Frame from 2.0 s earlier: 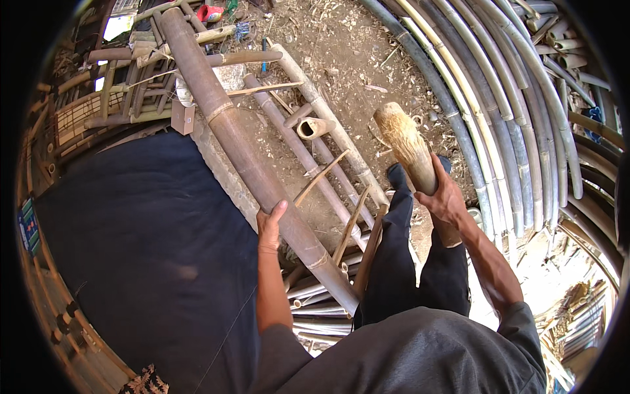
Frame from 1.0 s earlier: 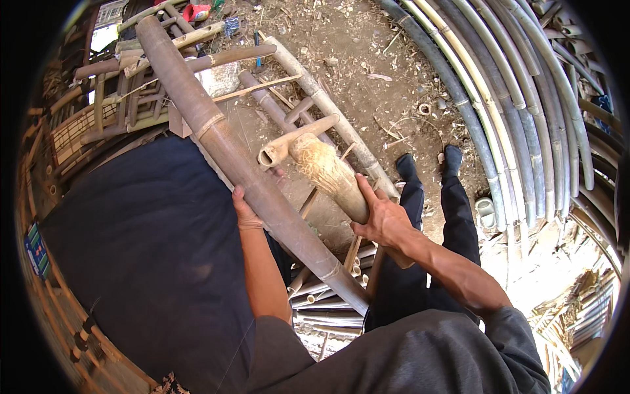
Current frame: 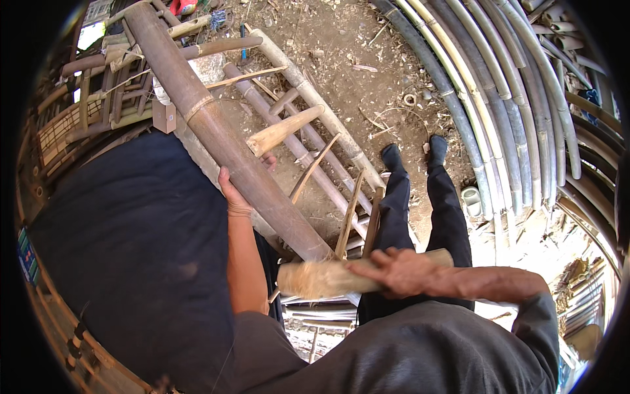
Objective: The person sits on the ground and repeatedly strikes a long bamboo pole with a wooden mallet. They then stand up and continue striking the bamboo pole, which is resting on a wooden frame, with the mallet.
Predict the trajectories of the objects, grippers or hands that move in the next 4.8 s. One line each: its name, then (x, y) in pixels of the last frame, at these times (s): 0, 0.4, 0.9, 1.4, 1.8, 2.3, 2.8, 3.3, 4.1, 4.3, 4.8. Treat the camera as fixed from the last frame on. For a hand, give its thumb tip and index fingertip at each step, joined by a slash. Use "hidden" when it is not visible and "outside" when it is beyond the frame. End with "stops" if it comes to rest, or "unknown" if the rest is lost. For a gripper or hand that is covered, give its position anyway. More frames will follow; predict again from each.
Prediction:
wooden mallet with frayed head: (354, 276) (335, 277) (364, 269) (396, 175) (382, 153) (339, 207) (336, 211) (384, 187) (323, 257) (377, 202) (322, 162)
long brown bamboo pole with rungs: (236, 163) (239, 157) (238, 161) (227, 161) (237, 163) (244, 153) (245, 158) (268, 160) (261, 144) (251, 145) (223, 131)
left hand: (219, 166)/(252, 143) (223, 160)/(258, 145) (219, 162)/(250, 149) (309, 225)/(279, 218) (308, 237)/(291, 217) (336, 252)/(311, 245) (340, 255)/(310, 246) (350, 259)/(327, 254) (350, 249)/(324, 244) (345, 254)/(320, 249) (276, 168)/(226, 166)
right hand: (381, 287)/(349, 264) (342, 281)/(314, 273) (387, 284)/(357, 258) (404, 207)/(412, 158) (389, 185)/(396, 132) (351, 214)/(339, 193) (347, 230)/(343, 199) (385, 224)/(397, 177) (358, 274)/(333, 237) (386, 242)/(396, 185) (329, 196)/(344, 148)

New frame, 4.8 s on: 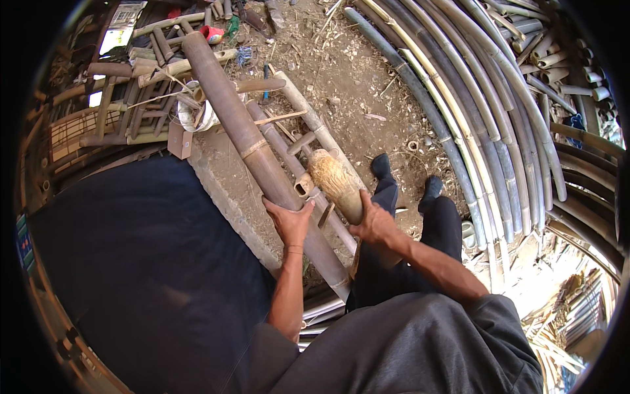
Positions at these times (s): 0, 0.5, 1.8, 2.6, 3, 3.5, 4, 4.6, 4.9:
wooden mallet with frayed head: (348, 200) (337, 186) (248, 186) (438, 142) (374, 144) (340, 150) (362, 153) (288, 129) (289, 124)
long brown bamboo pole with rungs: (264, 165) (253, 158) (252, 156) (244, 147) (239, 152) (235, 151) (233, 151) (229, 150) (229, 143)
left hand: (309, 202)/(263, 197) (298, 191)/(251, 190) (294, 191)/(269, 190) (230, 110)/(227, 115) (218, 98)/(218, 103) (208, 104)/(216, 108) (177, 102)/(205, 96) (197, 124)/(230, 118) (228, 113)/(211, 117)
right hand: (353, 227)/(366, 189) (353, 219)/(356, 177) (279, 192)/(235, 177) (428, 162)/(450, 136) (372, 165)/(390, 134) (338, 170)/(356, 142) (356, 169)/(376, 144) (295, 152)/(307, 115) (299, 153)/(303, 112)

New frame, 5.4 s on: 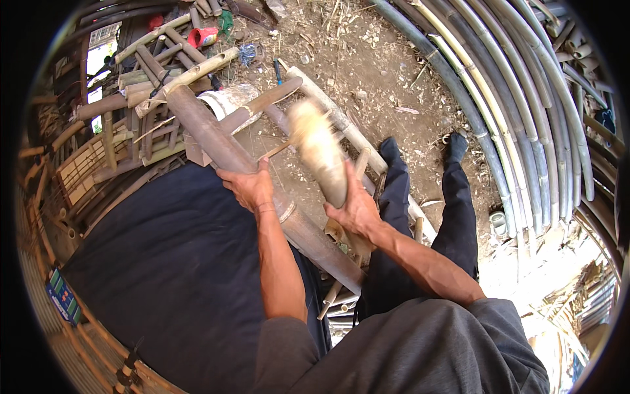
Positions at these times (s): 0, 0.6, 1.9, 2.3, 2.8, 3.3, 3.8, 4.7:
wooden mallet with frayed head: (331, 175) (387, 190) (310, 216) (310, 225) (349, 164) (309, 184) (277, 182) (340, 158)
long brown bamboo pole with rungs: (261, 192) (268, 200) (277, 193) (272, 190) (269, 188) (267, 184) (272, 188) (261, 183)
left hand: (265, 160)/(216, 172) (269, 171)/(224, 179) (337, 229)/(292, 240) (334, 223)/(291, 234) (317, 212)/(288, 221) (315, 213)/(288, 222) (311, 206)/(285, 218) (285, 202)/(266, 217)
right hand: (330, 210)/(345, 163) (391, 224)/(401, 174) (318, 231)/(285, 218) (327, 234)/(292, 213) (340, 196)/(365, 149) (316, 208)/(324, 158) (309, 216)/(291, 164) (361, 193)/(352, 142)

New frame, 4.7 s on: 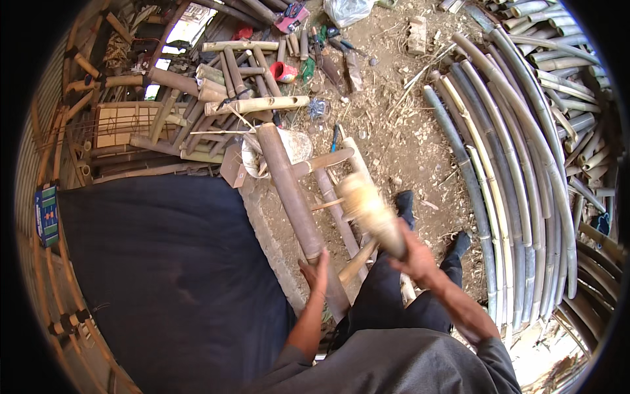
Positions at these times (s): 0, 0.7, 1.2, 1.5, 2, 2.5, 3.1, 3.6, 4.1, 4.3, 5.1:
wooden mallet with frayed head: (384, 229) (417, 216) (339, 195) (339, 200) (333, 202) (326, 204) (343, 132) (317, 111) (342, 173) (340, 183) (319, 250)
long brown bamboo pole with rungs: (303, 225) (306, 219) (300, 212) (299, 211) (296, 213) (294, 211) (295, 213) (294, 209) (299, 209) (298, 211) (303, 221)
left hand: (320, 248)/(294, 255) (286, 146)/(275, 150) (284, 148)/(272, 152) (282, 148)/(274, 149) (278, 149)/(272, 151) (275, 149)/(273, 149) (274, 149)/(276, 149) (277, 149)/(278, 149) (279, 144)/(279, 146) (281, 143)/(270, 145) (335, 264)/(316, 253)
right hand: (390, 258)/(397, 219) (413, 239)/(433, 205) (343, 222)/(344, 187) (345, 224)/(342, 192) (342, 231)/(338, 192) (341, 232)/(335, 195) (362, 155)/(354, 124) (321, 117)/(310, 105) (340, 196)/(360, 165) (339, 207)/(360, 177) (338, 275)/(325, 233)

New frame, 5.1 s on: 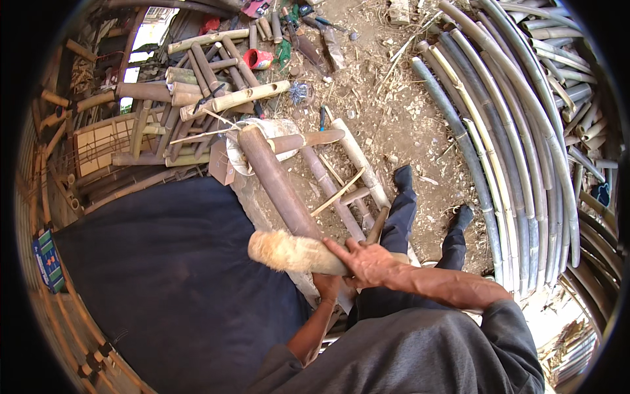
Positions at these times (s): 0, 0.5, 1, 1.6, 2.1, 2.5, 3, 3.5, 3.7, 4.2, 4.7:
wooden mallet with frayed head: (323, 258) (328, 253) (322, 257) (340, 209) (331, 180) (289, 287) (293, 285) (375, 225) (358, 222) (386, 218) (417, 271)
long brown bamboo pole with rungs: (300, 222) (303, 217) (304, 221) (305, 224) (305, 216) (309, 225) (310, 219) (312, 228) (312, 226) (315, 238) (328, 252)
left hand: (340, 262)/(319, 252) (344, 255)/(320, 250) (346, 251)/(322, 246) (342, 256)/(311, 257) (344, 256)/(313, 256) (327, 257)/(326, 244) (346, 249)/(319, 256) (341, 253)/(320, 252) (339, 254)/(317, 253) (341, 252)/(317, 250) (362, 277)/(329, 281)
right hand: (346, 281)/(326, 240) (344, 260)/(316, 242) (338, 265)/(313, 245) (355, 239)/(363, 193) (326, 200)/(347, 163) (330, 298)/(294, 267) (332, 284)/(295, 269) (361, 254)/(378, 220) (358, 251)/(378, 210) (384, 249)/(398, 202) (412, 290)/(424, 258)

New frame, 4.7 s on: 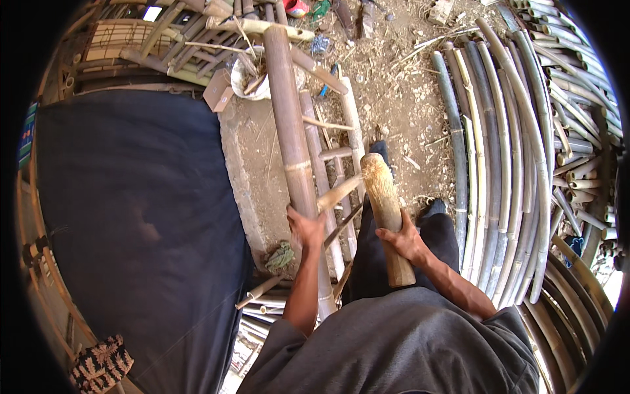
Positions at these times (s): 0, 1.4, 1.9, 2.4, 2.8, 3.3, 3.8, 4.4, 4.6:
wooden mallet with frayed head: (388, 217) (280, 180) (275, 181) (319, 175) (329, 220) (322, 303) (331, 296) (430, 316) (432, 337)
long brown bamboo pole with rungs: (298, 175) (296, 154) (295, 156) (310, 197) (336, 226) (334, 221) (326, 222) (335, 290) (334, 297)
left hand: (324, 215)/(287, 207) (321, 208)/(285, 202) (322, 205)/(289, 202) (328, 212)/(293, 197) (349, 304)/(328, 291) (349, 307)/(332, 290) (348, 303)/(331, 283) (343, 314)/(331, 301) (342, 324)/(333, 310)
right hand: (378, 233)/(397, 209) (305, 213)/(280, 170) (306, 213)/(286, 167) (346, 195)/(332, 161) (349, 249)/(343, 207) (342, 322)/(333, 296) (353, 313)/(349, 286) (419, 333)/(440, 318) (421, 346)/(439, 338)

